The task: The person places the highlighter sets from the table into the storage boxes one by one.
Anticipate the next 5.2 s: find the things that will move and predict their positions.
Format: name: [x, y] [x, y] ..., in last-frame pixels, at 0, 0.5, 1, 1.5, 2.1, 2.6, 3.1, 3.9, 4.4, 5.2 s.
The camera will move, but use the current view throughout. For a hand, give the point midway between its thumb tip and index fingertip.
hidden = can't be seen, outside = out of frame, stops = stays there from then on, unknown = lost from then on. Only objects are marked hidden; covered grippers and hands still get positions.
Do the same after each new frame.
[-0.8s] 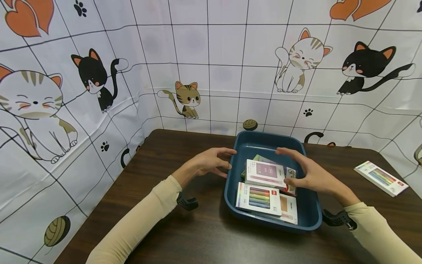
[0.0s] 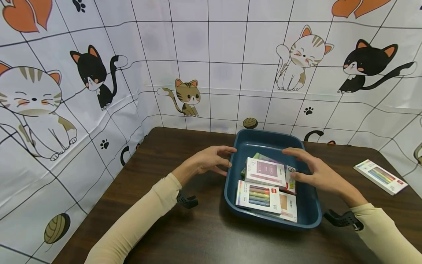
right hand: [284, 163] [292, 164] [305, 166] [316, 164] [337, 168] [348, 170] [359, 171] [372, 171] [380, 174] [381, 177]

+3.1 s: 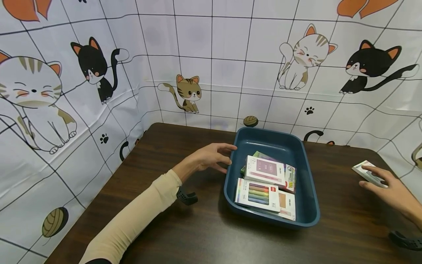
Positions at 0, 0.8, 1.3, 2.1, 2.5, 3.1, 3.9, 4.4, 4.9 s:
white box of multicolored highlighters: [375, 175] [375, 175] [377, 176] [377, 176] [376, 176] [378, 176] [362, 164] [347, 155] [337, 151]
right hand: [358, 171] [370, 172] [378, 175] [379, 177] [379, 178] [381, 178] [365, 168] [351, 159] [341, 156]

